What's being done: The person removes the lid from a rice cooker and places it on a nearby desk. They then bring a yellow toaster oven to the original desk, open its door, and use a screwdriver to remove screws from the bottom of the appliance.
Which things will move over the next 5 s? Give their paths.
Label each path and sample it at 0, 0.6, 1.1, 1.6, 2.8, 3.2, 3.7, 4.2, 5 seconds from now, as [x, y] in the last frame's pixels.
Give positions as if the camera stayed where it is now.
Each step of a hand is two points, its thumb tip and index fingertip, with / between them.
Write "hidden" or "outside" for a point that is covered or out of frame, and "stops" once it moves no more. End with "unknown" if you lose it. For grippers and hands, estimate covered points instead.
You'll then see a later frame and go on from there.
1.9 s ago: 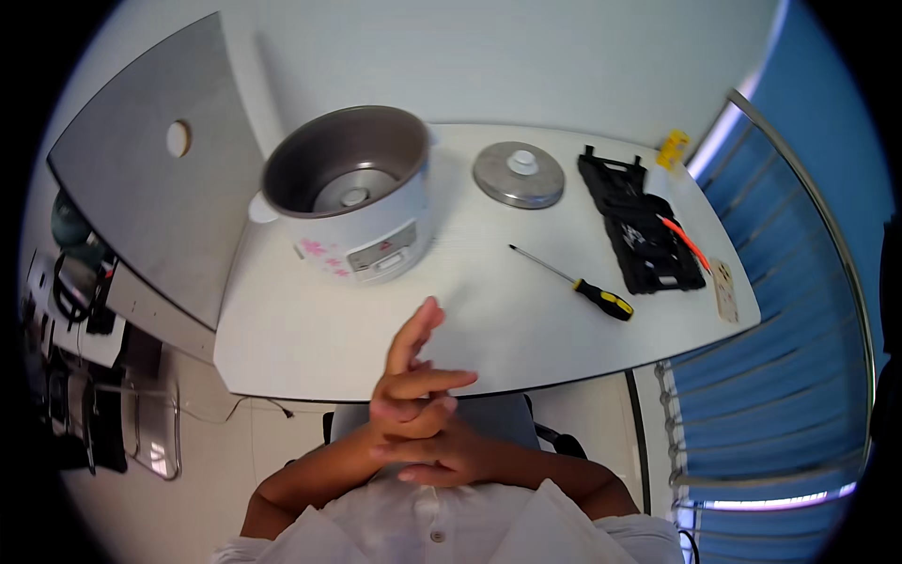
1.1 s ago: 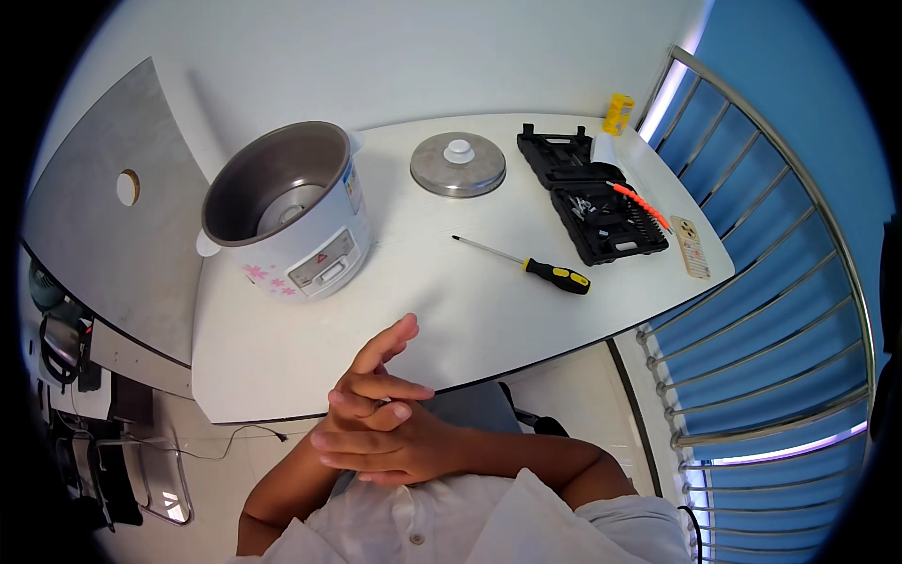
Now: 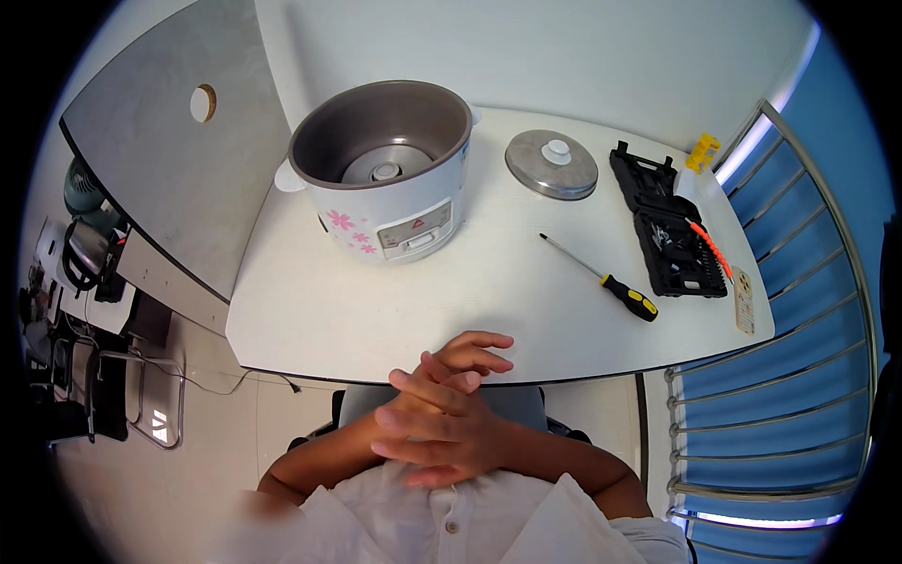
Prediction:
left hand: [470, 390]/[510, 360] [474, 374]/[491, 339] [460, 432]/[458, 406] [485, 425]/[502, 360] [498, 369]/[539, 329] [487, 362]/[523, 312] [488, 365]/[525, 303] [495, 355]/[533, 304] [499, 359]/[524, 299]
right hand: [410, 468]/[377, 448] [497, 341]/[517, 298] [466, 407]/[471, 385] [485, 373]/[498, 324] [471, 291]/[443, 301] [501, 259]/[473, 296] [506, 275]/[475, 300] [498, 274]/[470, 297] [499, 267]/[471, 283]

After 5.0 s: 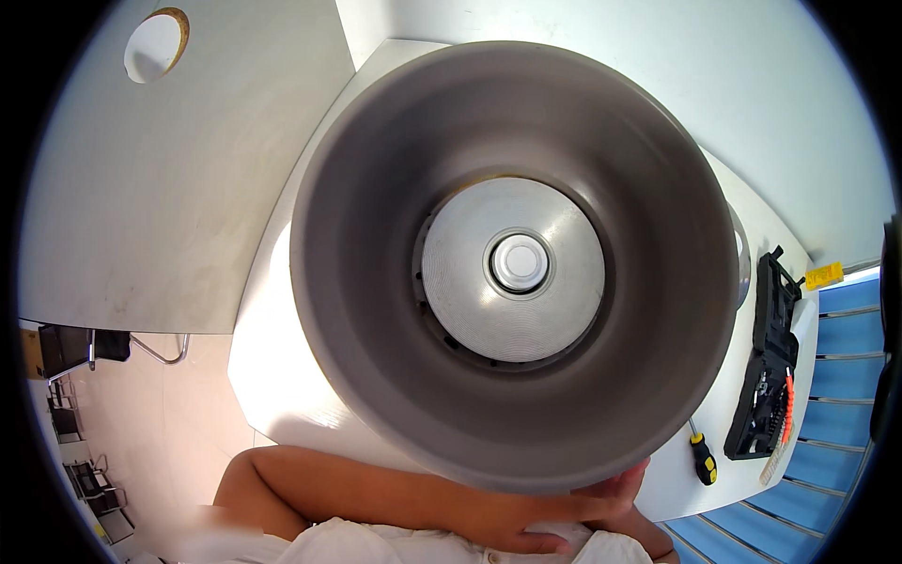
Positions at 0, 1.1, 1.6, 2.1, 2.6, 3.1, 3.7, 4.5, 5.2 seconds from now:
steel lid with white knob: [740, 257] [740, 257] [740, 257] [696, 242] [710, 135] [535, 198] [542, 192] [530, 206] [537, 175]
left hand: [565, 545]/[622, 515] [549, 558]/[596, 535] [457, 514]/[463, 481] [424, 466]/[425, 453] [423, 465]/[427, 454] [424, 473]/[429, 464] [423, 474]/[429, 468] [416, 468]/[421, 458] [395, 456]/[400, 442]
right hand: [616, 457]/[572, 428] [585, 445]/[556, 450] [729, 260]/[740, 228] [716, 238]/[717, 226] [795, 135]/[749, 66] [595, 164]/[533, 137] [592, 167]/[535, 142] [551, 186]/[506, 115] outside/[276, 552]

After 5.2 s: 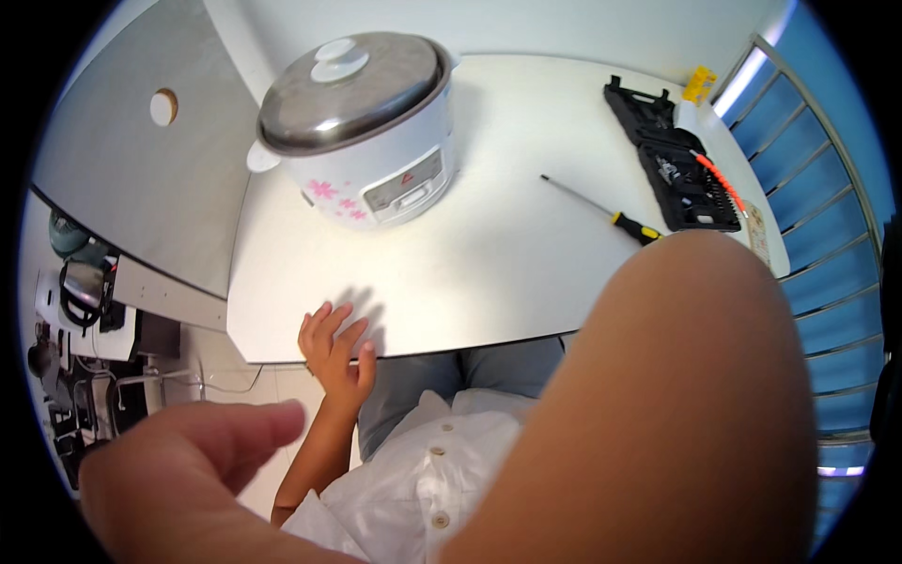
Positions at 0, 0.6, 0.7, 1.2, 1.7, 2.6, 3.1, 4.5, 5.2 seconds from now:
white rice cooker with pink flowers: [366, 166] [366, 166] [366, 166] [366, 166] [366, 166] [366, 166] [366, 166] [366, 166] [398, 175]
steel lid with white knob: [350, 90] [350, 90] [350, 90] [349, 101] [352, 101] [356, 124] [356, 124] [356, 124] [378, 129]
left hand: [360, 342]/[358, 324] [364, 344]/[357, 322] [369, 344]/[361, 323] [379, 344]/[377, 327] [382, 343]/[380, 330] [244, 211]/[252, 194] [274, 215]/[295, 193] [236, 210]/[280, 185] [328, 197]/[332, 211]
right hand: [272, 477]/[265, 458] [239, 232]/[244, 212] [281, 102]/[277, 71] [340, 77]/[327, 78] [337, 85]/[319, 81] [490, 138]/[478, 136] [532, 147]/[509, 150] [509, 135]/[497, 140] [447, 71]/[424, 103]

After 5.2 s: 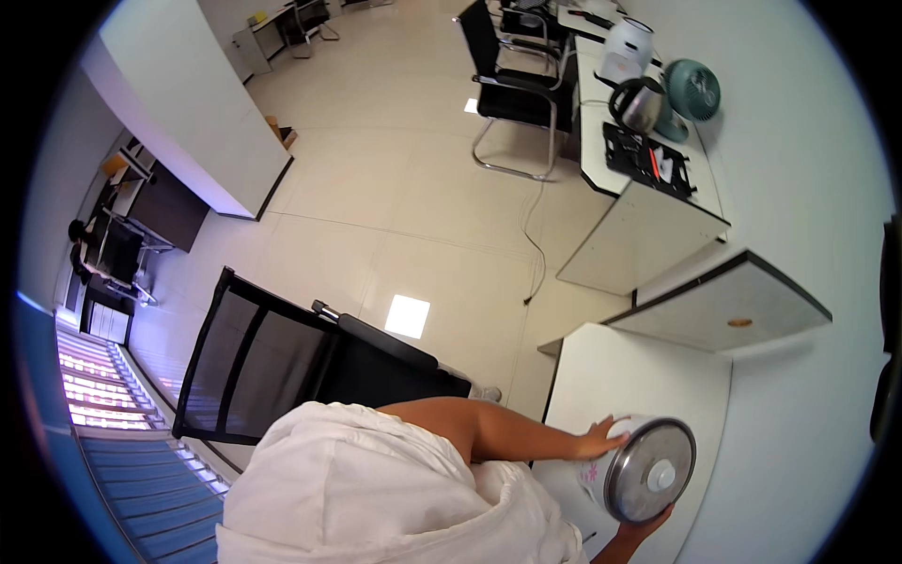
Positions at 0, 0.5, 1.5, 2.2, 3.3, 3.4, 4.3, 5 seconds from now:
white rice cooker with pink flowers: [624, 471] [628, 470] [560, 290] [497, 110] [343, 20] [341, 19] [297, 12] [284, 7]
steel lid with white knob: [651, 471] [651, 471] [567, 273] [503, 86] [341, 11] [340, 10] [295, 8] [282, 5]
left hand: [629, 436]/[628, 417] [631, 446]/[627, 418] [486, 261]/[505, 276] [468, 97]/[457, 109] [327, 20]/[325, 33] [327, 20]/[324, 32] [287, 15]/[288, 23] [276, 15]/[278, 19]
right hand: [674, 506]/[667, 484] [672, 510]/[662, 486] [636, 310]/[626, 300] [563, 98]/[546, 107] [373, 7]/[367, 14] [371, 6]/[364, 13] [314, 4]/[311, 9] [294, 1]/[293, 6]

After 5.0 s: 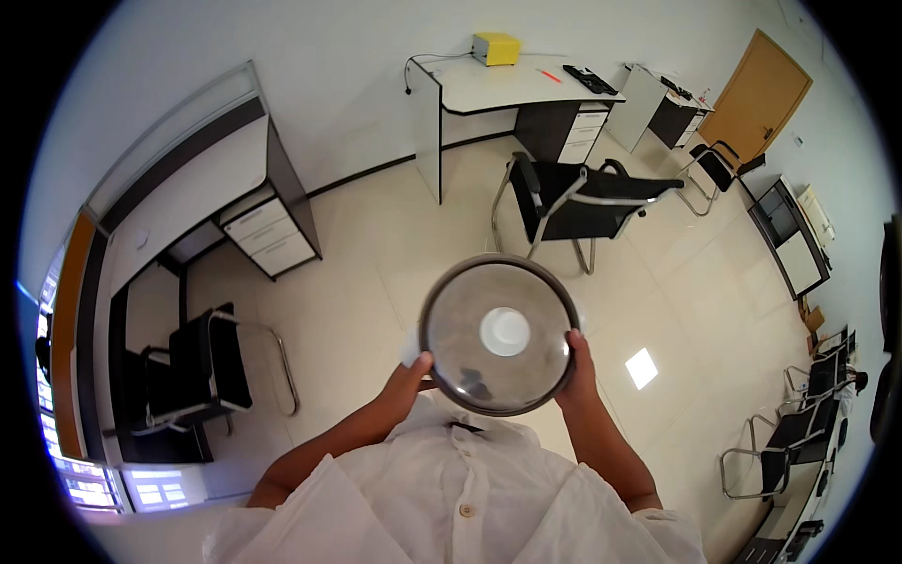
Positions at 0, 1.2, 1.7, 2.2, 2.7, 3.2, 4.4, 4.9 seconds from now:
white rice cooker with pink flowers: [495, 343] [485, 76] [473, 72] [459, 69] stops
steel lid with white knob: [499, 334] [486, 55] [470, 54] [460, 51] stops
yellow toaster oven: [495, 49] [495, 49] [495, 49] [495, 49] [497, 56] [489, 53] [519, 9] [440, 20]
left hand: [425, 353]/[437, 347] [463, 73]/[464, 86] [444, 71]/[452, 84] [429, 65]/[430, 74] [436, 34]/[430, 39] [473, 39]/[466, 46] [507, 2]/outside [415, 12]/[406, 11]
right hand: [574, 332]/[550, 320] [516, 78]/[506, 80] [498, 71]/[493, 75] [493, 69]/[490, 78] [517, 48]/[522, 51] [507, 61]/[514, 65] [537, 32]/[540, 34] [459, 25]/[473, 26]

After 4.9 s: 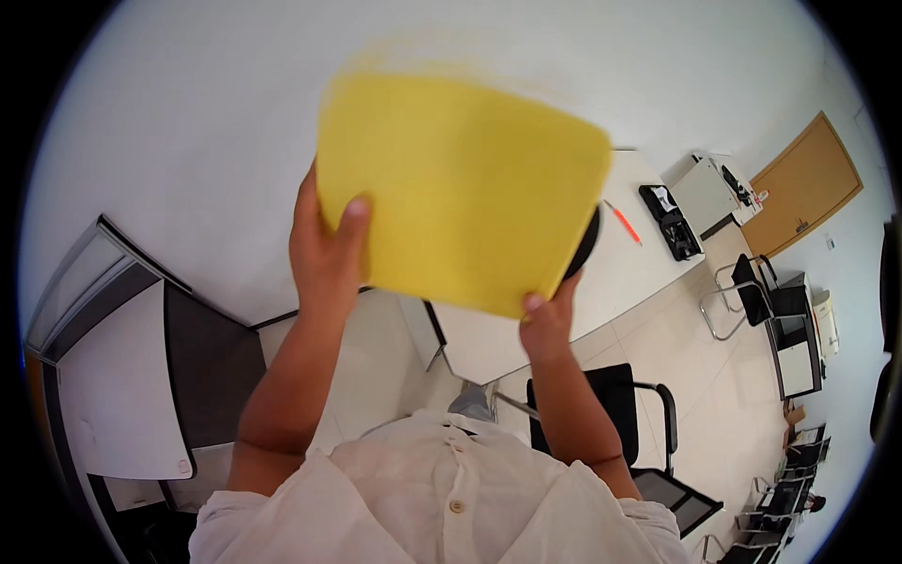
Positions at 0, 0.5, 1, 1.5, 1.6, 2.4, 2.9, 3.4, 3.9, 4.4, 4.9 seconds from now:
yellow toaster oven: [459, 195] [379, 387] outside outside outside hidden hidden hidden hidden hidden hidden
left hand: [362, 202]/[335, 165] [301, 399]/[314, 388] [457, 553]/[460, 546] outside outside unknown
right hand: [526, 292]/[556, 237] [380, 479]/[430, 419] outside outside outside unknown

